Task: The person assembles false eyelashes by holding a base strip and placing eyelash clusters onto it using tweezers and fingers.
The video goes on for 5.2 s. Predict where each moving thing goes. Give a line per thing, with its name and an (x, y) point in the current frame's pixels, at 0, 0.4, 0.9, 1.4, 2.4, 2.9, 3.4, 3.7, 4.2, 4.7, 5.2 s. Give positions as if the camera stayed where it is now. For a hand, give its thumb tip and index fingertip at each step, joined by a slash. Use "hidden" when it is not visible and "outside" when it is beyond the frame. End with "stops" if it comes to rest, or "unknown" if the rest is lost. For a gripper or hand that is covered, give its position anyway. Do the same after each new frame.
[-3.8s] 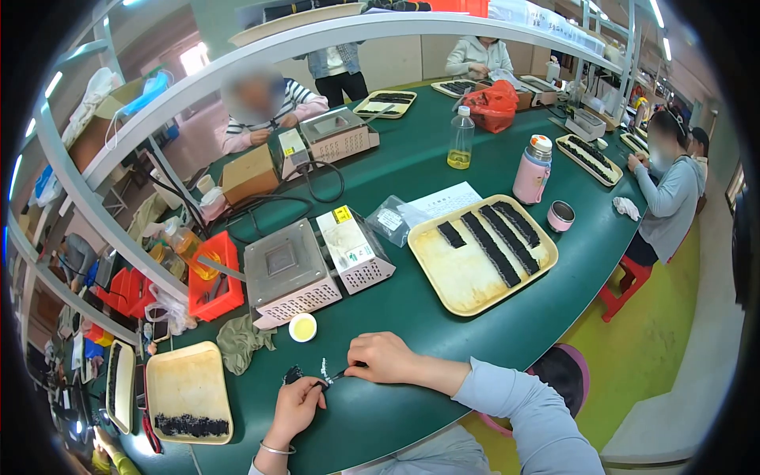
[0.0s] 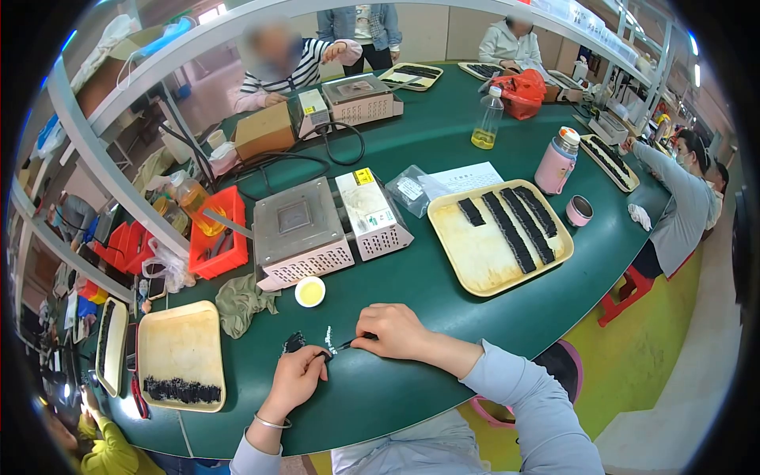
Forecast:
black tweezers: (356, 341) (357, 341) (356, 339) (357, 340) (360, 334) (369, 314) (369, 314) (365, 311) (363, 318) (374, 318) (374, 318)
right hand: (356, 345)/(367, 337) (353, 344)/(365, 336) (352, 344)/(362, 336) (356, 345)/(366, 336) (357, 339)/(362, 333) (366, 320)/(373, 313) (366, 317)/(373, 312) (363, 315)/(372, 309) (363, 322)/(368, 314) (266, 371)/(215, 307) (269, 468)/(183, 410)

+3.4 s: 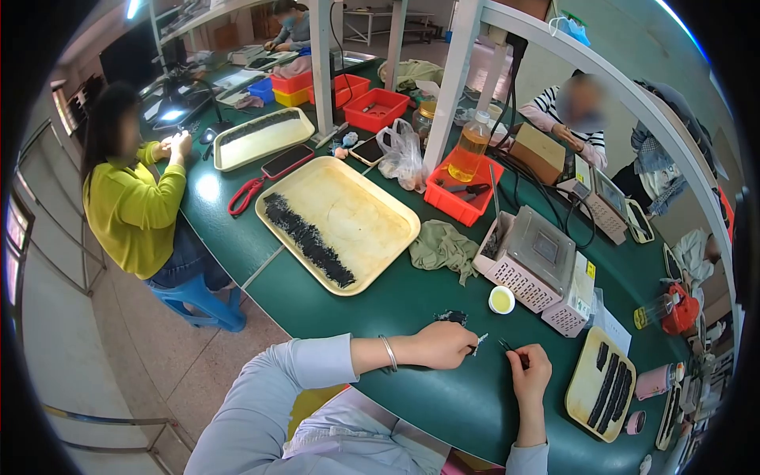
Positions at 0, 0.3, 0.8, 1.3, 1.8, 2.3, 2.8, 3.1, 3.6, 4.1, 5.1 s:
black tweezers: (514, 353) (516, 349) (511, 352) (517, 359) (517, 359) (517, 359) (517, 359) (517, 359) (521, 365) (477, 334) (477, 334)
right hand: (511, 353)/(520, 355) (513, 350)/(522, 353) (508, 354)/(519, 353) (601, 360)/(616, 302) (629, 414)/(663, 361) (628, 433)/(657, 407) outside/(647, 471) unknown

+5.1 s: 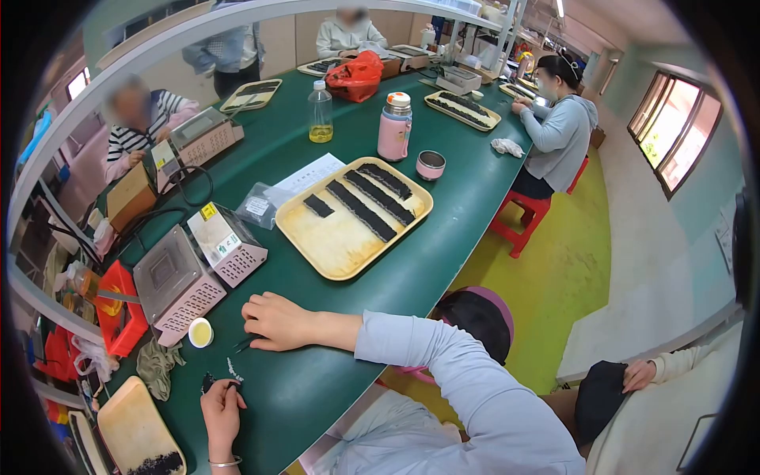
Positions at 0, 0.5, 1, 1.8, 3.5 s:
black tweezers: (252, 342) (253, 341) (253, 340) (252, 338) (267, 333)

